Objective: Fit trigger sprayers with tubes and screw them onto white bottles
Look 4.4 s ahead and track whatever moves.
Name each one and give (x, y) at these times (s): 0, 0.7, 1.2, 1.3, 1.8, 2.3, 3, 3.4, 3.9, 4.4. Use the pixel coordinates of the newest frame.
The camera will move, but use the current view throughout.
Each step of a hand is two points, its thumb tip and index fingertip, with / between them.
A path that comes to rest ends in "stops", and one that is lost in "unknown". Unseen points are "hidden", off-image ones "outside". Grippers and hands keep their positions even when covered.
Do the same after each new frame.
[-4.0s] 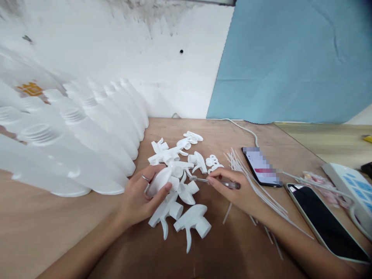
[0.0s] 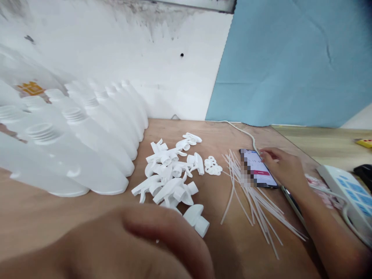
white trigger sprayer: (195, 217) (195, 217) (201, 215) (200, 212) (200, 207) stops
white ring washer: hidden hidden (211, 169) (212, 172) (212, 182) (197, 206) stops
right hand: (320, 154)/(316, 151) (270, 180)/(262, 178) (275, 177)/(263, 169) (275, 177)/(264, 173) (273, 190)/(264, 186) (263, 219)/(249, 210) (255, 214)/(253, 216) (288, 176)/(277, 172) (292, 175)/(288, 182) (299, 163)/(298, 159)

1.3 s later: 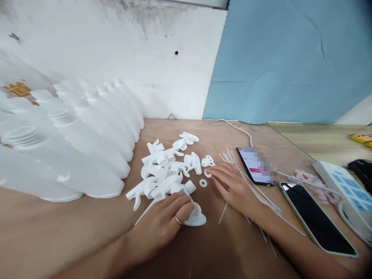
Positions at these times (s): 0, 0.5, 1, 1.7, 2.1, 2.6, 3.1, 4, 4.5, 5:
white trigger sprayer: (195, 216) (195, 211) stops
thin plastic dip tube: hidden hidden hidden hidden hidden hidden (245, 142) (244, 166) (205, 164) (194, 194)
white ring washer: (208, 173) (208, 184) (193, 209) (192, 207) (193, 207) (193, 208) (193, 209) hidden hidden hidden
left hand: (241, 214)/(252, 207) (247, 220)/(249, 209) (248, 218)/(250, 206) (248, 217)/(251, 213) (246, 218)/(251, 208) (246, 217)/(251, 200) (247, 217)/(252, 201) (249, 216)/(253, 201) stops
right hand: (272, 177)/(262, 173) (270, 190)/(261, 186) (261, 220)/(246, 211) (253, 215)/(251, 216) (286, 175)/(275, 172) (290, 174)/(286, 181) (296, 162)/(295, 158) (258, 199)/(255, 201) (254, 205)/(252, 209) (253, 205)/(258, 216)

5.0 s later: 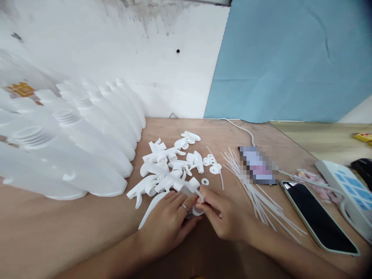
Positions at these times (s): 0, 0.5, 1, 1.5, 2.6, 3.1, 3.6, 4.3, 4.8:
white trigger sprayer: (196, 208) (195, 204) (274, 152) (277, 147) (296, 141) (294, 143) (246, 154) (224, 175) (223, 176)
white plastic bottle: (72, 164) (72, 164) (72, 164) (134, 174) (155, 179) (153, 178) (161, 187) (162, 193) (162, 194)
thin plastic dip tube: (197, 193) (157, 145) (209, 140) (223, 146) (241, 159) (243, 163) (223, 166) hidden hidden
left hand: (254, 215)/(256, 203) (256, 217)/(248, 187) unknown
right hand: (256, 204)/(260, 214) (262, 211)/(249, 204) (313, 156)/(307, 149) (339, 143)/(328, 145) (355, 143)/(349, 144) (353, 144)/(347, 145) (301, 155)/(296, 157) (270, 187)/(270, 167) (267, 183)/(272, 168)

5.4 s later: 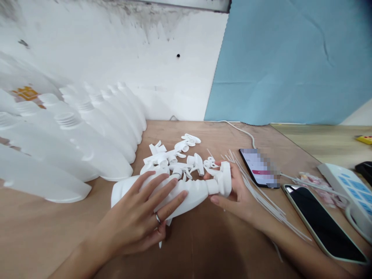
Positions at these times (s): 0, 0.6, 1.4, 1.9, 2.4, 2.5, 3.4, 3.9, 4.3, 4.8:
white trigger sprayer: (222, 180) (224, 180) (223, 183) (224, 189) (227, 186) (225, 186) (229, 181) (275, 121) (292, 78) (236, 81)
white plastic bottle: (162, 198) (162, 200) (160, 202) (151, 209) (155, 205) (154, 206) (158, 202) (202, 167) (241, 113) (223, 111)
left hand: (219, 216)/(242, 196) (220, 217)/(243, 196) (234, 221)/(252, 189) (243, 220)/(253, 183) (245, 211)/(258, 167) (245, 212)/(260, 167) (250, 216)/(263, 170) (250, 188)/(252, 162) (246, 215)/(256, 195) (242, 216)/(247, 192)
right hand: (267, 195)/(272, 167) (268, 187)/(271, 171) (268, 184)/(268, 175) (268, 199)/(265, 180) (274, 195)/(266, 182) (273, 196)/(265, 184) (277, 188)/(270, 183) (287, 178)/(270, 167) (284, 122)/(294, 111) (275, 113)/(283, 107)

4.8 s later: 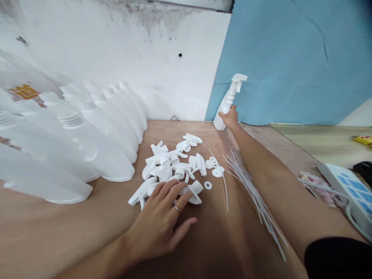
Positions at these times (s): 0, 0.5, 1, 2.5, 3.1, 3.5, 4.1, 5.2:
white trigger sprayer: hidden hidden (183, 190) (190, 203) stops
thin plastic dip tube: (224, 179) (224, 179) (224, 179) (224, 179) (224, 179) (224, 179) (226, 181) (204, 148)
left hand: (246, 216)/(251, 193) (237, 205)/(244, 182) (230, 196)/(242, 184) (244, 212)/(250, 201) (245, 211)/(249, 200) (246, 212)/(252, 199) (245, 211)/(250, 203) (246, 211)/(250, 198)
right hand: (275, 113)/(284, 107) (278, 148)/(278, 142) (276, 178)/(268, 178) (255, 208)/(248, 204) (258, 206)/(250, 206) (264, 204)/(254, 199) (281, 183)/(288, 191) (252, 197)/(251, 203)

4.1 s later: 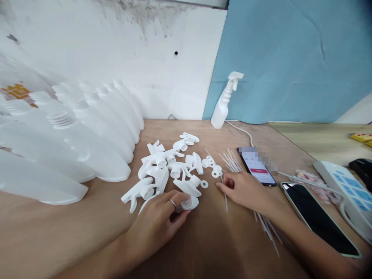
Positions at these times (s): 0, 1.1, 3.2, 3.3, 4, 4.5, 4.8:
white trigger sprayer: (188, 202) (187, 203) (268, 152) (270, 152) (296, 145) (275, 149) (225, 173)
white plastic bottle: (35, 178) (35, 178) hidden hidden (144, 177) (153, 183) (159, 193)
thin plastic dip tube: (223, 181) (199, 147) (213, 153) (214, 153) (238, 153) (232, 160) hidden
right hand: (278, 182)/(284, 189) (247, 197)/(246, 202) (321, 154)/(311, 149) (327, 152)/(314, 148) (352, 147)/(341, 146) (328, 150)/(318, 150) (278, 175)/(271, 175)

